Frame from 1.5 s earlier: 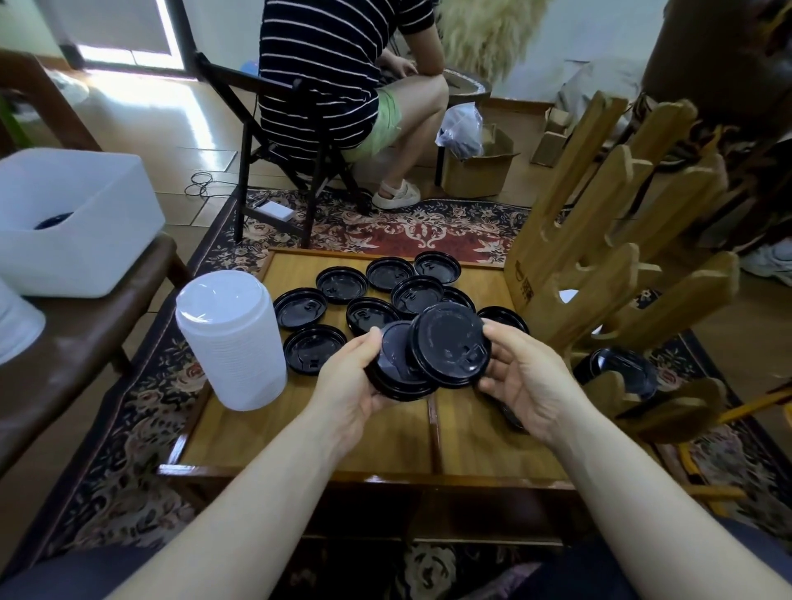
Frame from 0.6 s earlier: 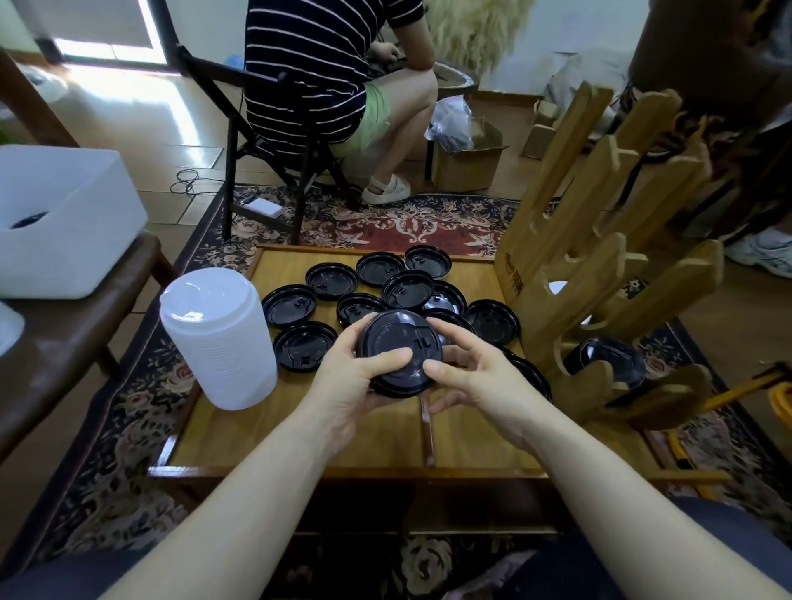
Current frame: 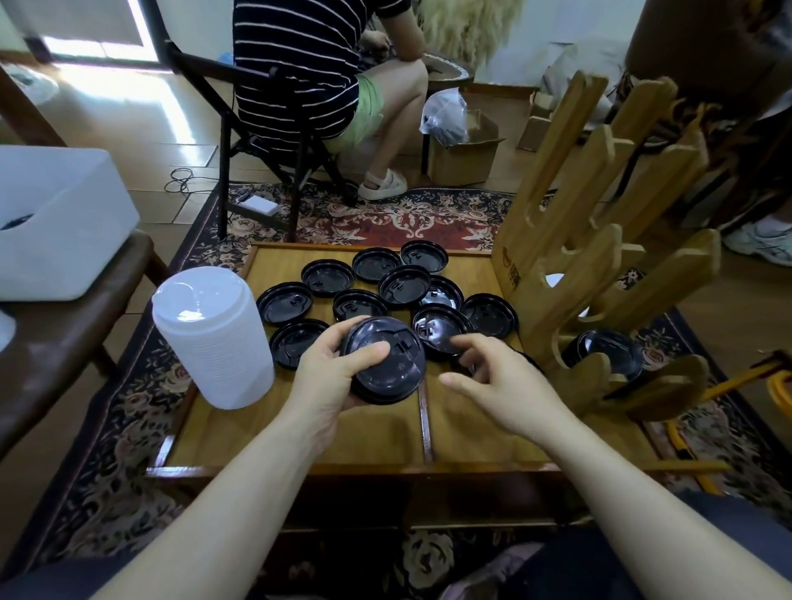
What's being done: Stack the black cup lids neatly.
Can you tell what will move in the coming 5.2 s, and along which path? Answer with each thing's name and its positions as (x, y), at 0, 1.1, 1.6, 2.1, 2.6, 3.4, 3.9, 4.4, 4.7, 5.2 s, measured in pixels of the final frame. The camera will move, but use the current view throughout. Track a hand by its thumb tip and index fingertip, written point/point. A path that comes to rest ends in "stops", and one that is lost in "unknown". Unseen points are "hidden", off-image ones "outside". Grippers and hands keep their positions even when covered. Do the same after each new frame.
stack of black cup lids: (384, 362) (385, 363) (396, 365) (407, 370) (374, 363) (373, 355) (383, 364) (395, 357) (401, 360) (380, 366)
black cup lid: (471, 362) (444, 316) (414, 345) (407, 364) (374, 356) (373, 347) hidden hidden hidden hidden
black cup lid: (441, 330) (441, 330) (441, 330) (441, 330) (436, 328) (444, 297) (409, 334) (394, 347) (400, 351) (379, 358)
left hand: (390, 347)/(376, 316) (374, 333)/(367, 319) (365, 326)/(382, 319) (405, 343)/(390, 317) (378, 353)/(359, 314) (373, 339)/(352, 310) (366, 326)/(371, 316) (386, 327)/(374, 312) (406, 341)/(388, 315) (391, 357)/(370, 320)
right hand: (439, 374)/(447, 338) (476, 321)/(457, 310) (439, 344)/(441, 325) (423, 353)/(428, 336) (428, 352)/(436, 331) (478, 303)/(467, 295) (444, 336)/(433, 328) (433, 330)/(430, 326) (414, 350)/(418, 329) (425, 347)/(429, 332)

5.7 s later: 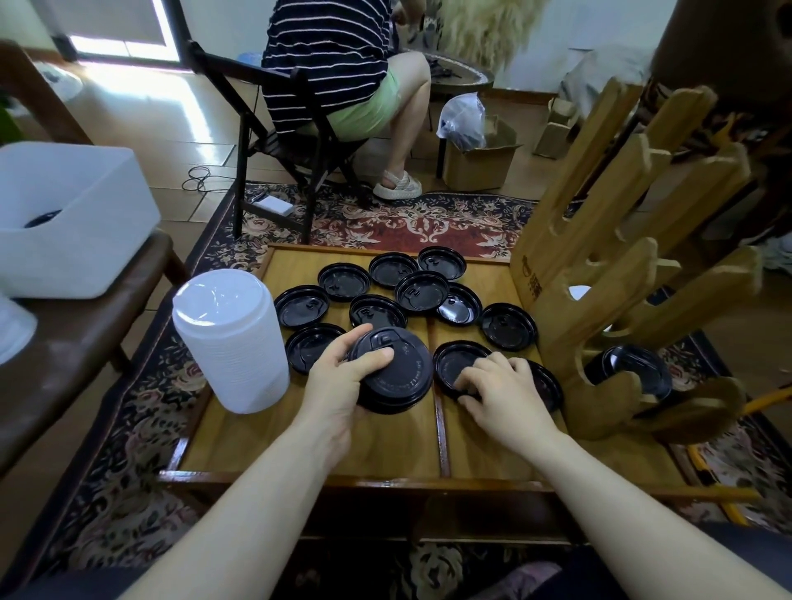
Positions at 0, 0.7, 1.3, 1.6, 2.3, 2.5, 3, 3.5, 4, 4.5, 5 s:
stack of black cup lids: (392, 372) (397, 370) (414, 378) (410, 367) (401, 364) (380, 360) (392, 364) (405, 378) (416, 369) (414, 362) (421, 382)
black cup lid: (462, 367) (473, 317) (430, 363) (415, 359) (408, 356) (382, 351) (389, 355) hidden hidden hidden hidden
black cup lid: hidden (452, 381) (452, 381) (452, 381) (452, 381) (443, 371) (450, 349) (442, 341) (428, 344) (416, 349) (423, 372)
left hand: (394, 353)/(378, 321) (393, 349)/(378, 321) (411, 326)/(404, 323) (402, 341)/(391, 317) (409, 352)/(395, 306) (385, 347)/(369, 306) (391, 341)/(381, 310) (398, 332)/(391, 310) (384, 321)/(399, 310) (405, 340)/(401, 305) (439, 369)/(421, 320)
right hand: (457, 387)/(451, 377) (498, 314)/(495, 312) (444, 354)/(445, 343) (427, 363)/(432, 342) (442, 356)/(438, 333) (441, 393)/(441, 362) (459, 353)/(459, 355) (477, 338)/(461, 324) (454, 343)/(449, 342) (437, 359)/(437, 331) (447, 377)/(435, 336)

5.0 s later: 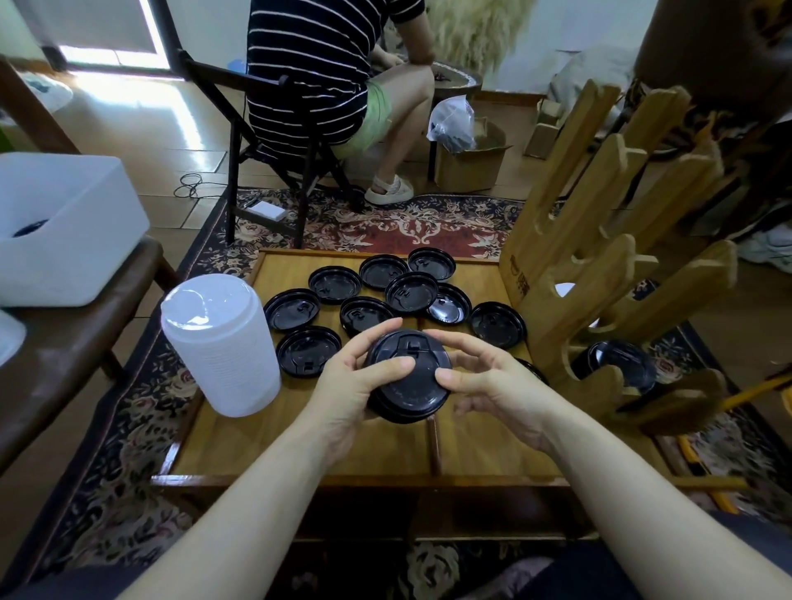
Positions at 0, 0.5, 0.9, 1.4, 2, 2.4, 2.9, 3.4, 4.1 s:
stack of black cup lids: (407, 380) (390, 368) (388, 368) (391, 368) (392, 375) (397, 371) (404, 368) (400, 369) (386, 367)
black cup lid: (407, 370) (392, 358) (388, 358) (392, 357) hidden hidden hidden hidden hidden
black cup lid: (530, 371) (500, 378) (475, 367) (465, 316) (417, 341) (411, 348) (410, 350) (400, 355) (384, 354)
black cup lid: (497, 324) (497, 324) (497, 324) (497, 324) (497, 324) (497, 324) (497, 324) (497, 324) (484, 341)
left hand: (424, 367)/(407, 319) (390, 341)/(382, 310) (386, 338)/(377, 312) (377, 332)/(377, 315) (375, 326)/(378, 319) (370, 325)/(387, 323) (372, 331)/(391, 318) (404, 351)/(390, 315) (388, 350)/(376, 315)
right hand: (432, 375)/(420, 335) (475, 401)/(485, 375) (478, 364)/(467, 349) (496, 312)/(490, 292) (453, 341)/(440, 328) (439, 338)/(432, 350) (430, 344)/(426, 338) (441, 332)/(432, 333) (477, 359)/(461, 339)

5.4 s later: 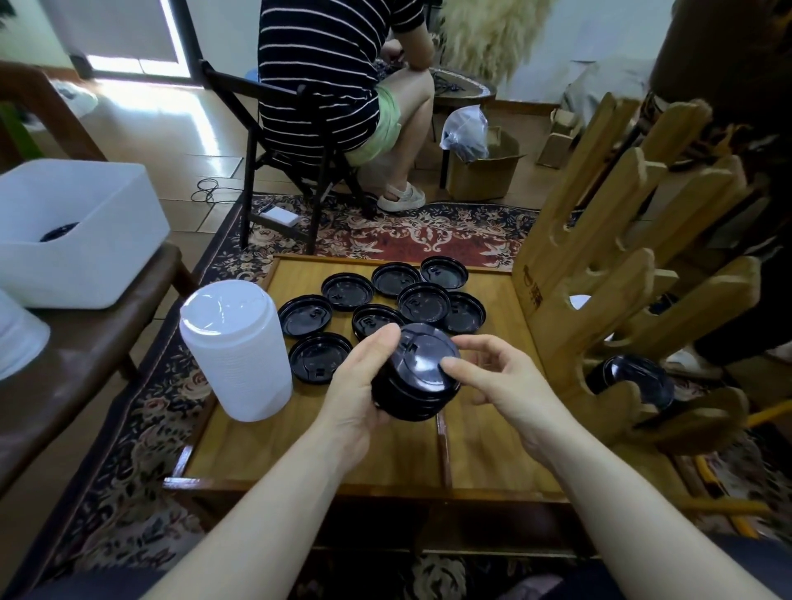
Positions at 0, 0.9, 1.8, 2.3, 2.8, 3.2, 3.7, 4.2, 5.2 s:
stack of black cup lids: (412, 381) (411, 388) (381, 332) (357, 316) (364, 322) (374, 324) (386, 325) (395, 321) (356, 321)
black cup lid: (423, 359) (411, 380) (380, 324) (356, 305) (362, 311) hidden hidden hidden hidden
black cup lid: (423, 303) (423, 303) (423, 303) (422, 304) (439, 289) (413, 304) (411, 312) (403, 308) (359, 314)
left hand: (407, 329)/(415, 331) (421, 377)/(418, 316) (384, 324)/(380, 282) (359, 312)/(348, 279) (365, 310)/(352, 284) (378, 299)/(367, 279) (379, 299)/(378, 281) (373, 297)/(380, 283) (352, 309)/(338, 276)
right hand: (442, 354)/(446, 337) (433, 377)/(421, 337) (407, 314)/(399, 293) (442, 335)/(437, 325) (459, 293)/(458, 290) (445, 288)/(431, 295) (429, 308)/(424, 306) (428, 300)/(422, 285) (397, 415)/(378, 390)

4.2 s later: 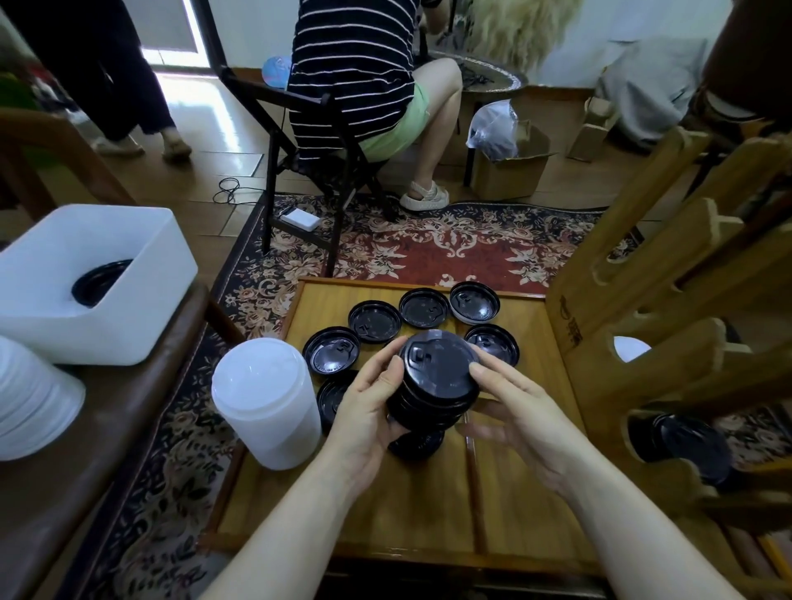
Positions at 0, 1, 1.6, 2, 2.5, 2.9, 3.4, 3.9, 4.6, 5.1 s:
stack of black cup lids: (432, 386) (388, 379) (401, 379) (416, 383) (443, 417) (462, 434) (435, 389) (444, 422) (416, 390) (412, 387)
black cup lid: (439, 367) (391, 367) (402, 369) (417, 373) hidden hidden hidden hidden hidden hidden
black cup lid: (416, 443) (408, 428) (482, 351) (487, 334) (480, 403) (474, 417) (436, 380) (445, 417) (417, 383) (413, 378)
black cup lid: (491, 346) (491, 346) (491, 346) (491, 346) (491, 346) (491, 346) (491, 346) (491, 346) (491, 346) (502, 365)
left hand: (409, 363)/(414, 339) (385, 366)/(370, 328) (398, 371)/(383, 332) (418, 372)/(402, 335) (440, 389)/(444, 359) (457, 397)/(461, 373) (423, 379)/(422, 340) (440, 412)/(440, 358) (430, 396)/(409, 343) (419, 386)/(404, 336)
right hand: (468, 366)/(460, 345) (428, 471)/(409, 442) (507, 363)/(504, 357) (519, 349)/(507, 328) (495, 351)/(484, 348) (468, 361)/(463, 360) (452, 379)/(448, 343) (458, 393)/(446, 359) (464, 355)/(464, 342) (495, 379)/(491, 371)

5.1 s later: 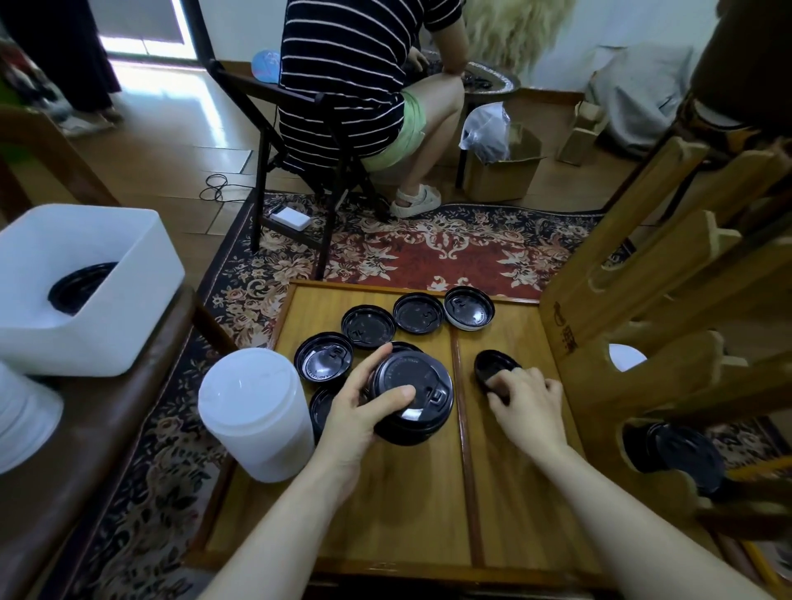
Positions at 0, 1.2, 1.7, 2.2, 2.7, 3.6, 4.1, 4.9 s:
stack of black cup lids: (410, 398) (439, 411) (437, 411) (427, 404) (424, 422) (424, 430) (424, 429) (429, 481)
black cup lid: (497, 372) (451, 383) (444, 398) (431, 399) (424, 406) (423, 418) (424, 419) (436, 471)
black cup lid: (468, 308) (468, 308) (468, 308) (468, 308) (467, 307) (490, 359) (491, 377) (485, 394)
left hand: (417, 398)/(401, 345) (443, 403)/(426, 351) (436, 394)/(426, 349) (433, 413)/(417, 350) (421, 427)/(425, 373) (423, 429)/(430, 379) (422, 421)/(427, 373) (435, 476)/(447, 424)
right hand: (490, 387)/(487, 378) (475, 384)/(468, 371) (448, 408)/(451, 353) (450, 405)/(442, 355) (467, 337)/(469, 310) (491, 391)/(487, 385) (488, 394)/(492, 394) (504, 386)/(512, 388)

